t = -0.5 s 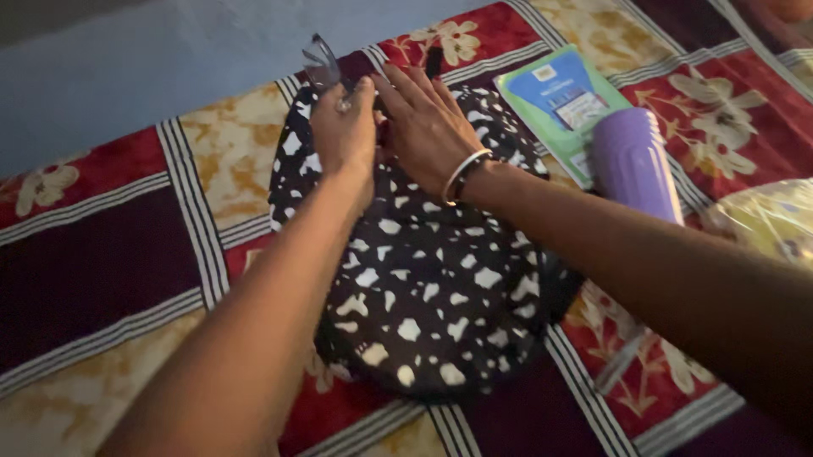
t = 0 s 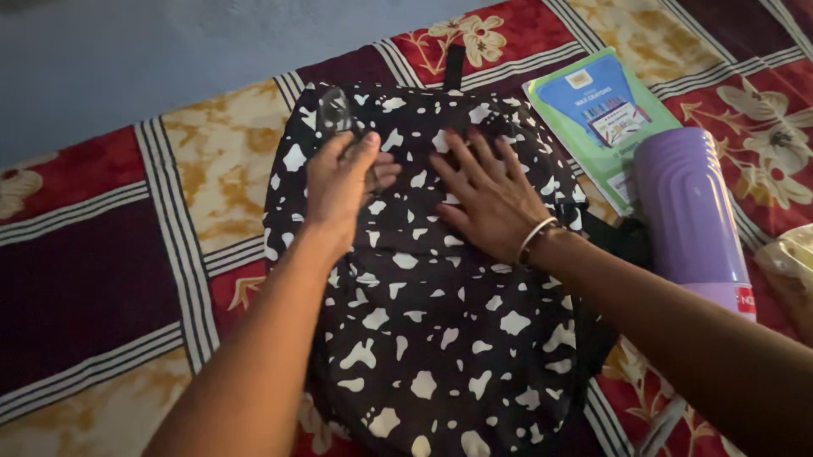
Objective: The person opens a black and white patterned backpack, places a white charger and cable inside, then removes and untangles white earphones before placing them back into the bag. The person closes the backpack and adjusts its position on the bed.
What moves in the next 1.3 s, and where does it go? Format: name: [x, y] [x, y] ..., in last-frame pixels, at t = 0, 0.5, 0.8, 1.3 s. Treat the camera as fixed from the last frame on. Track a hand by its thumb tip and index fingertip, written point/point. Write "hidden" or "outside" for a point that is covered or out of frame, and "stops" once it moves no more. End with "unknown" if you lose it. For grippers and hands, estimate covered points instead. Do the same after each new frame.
black and white patterned backpack: [429, 273] [424, 260] [411, 274] [408, 297]
folded eyeglasses: [335, 117] [345, 138] [458, 175] [547, 272]
left hand: [370, 139]/[363, 136] [373, 188]/[347, 172] [457, 223]/[450, 217] [538, 310]/[518, 280]
right hand: [440, 209]/[436, 155] [508, 246]/[573, 197] [520, 277]/[542, 224] [529, 333]/[565, 276]

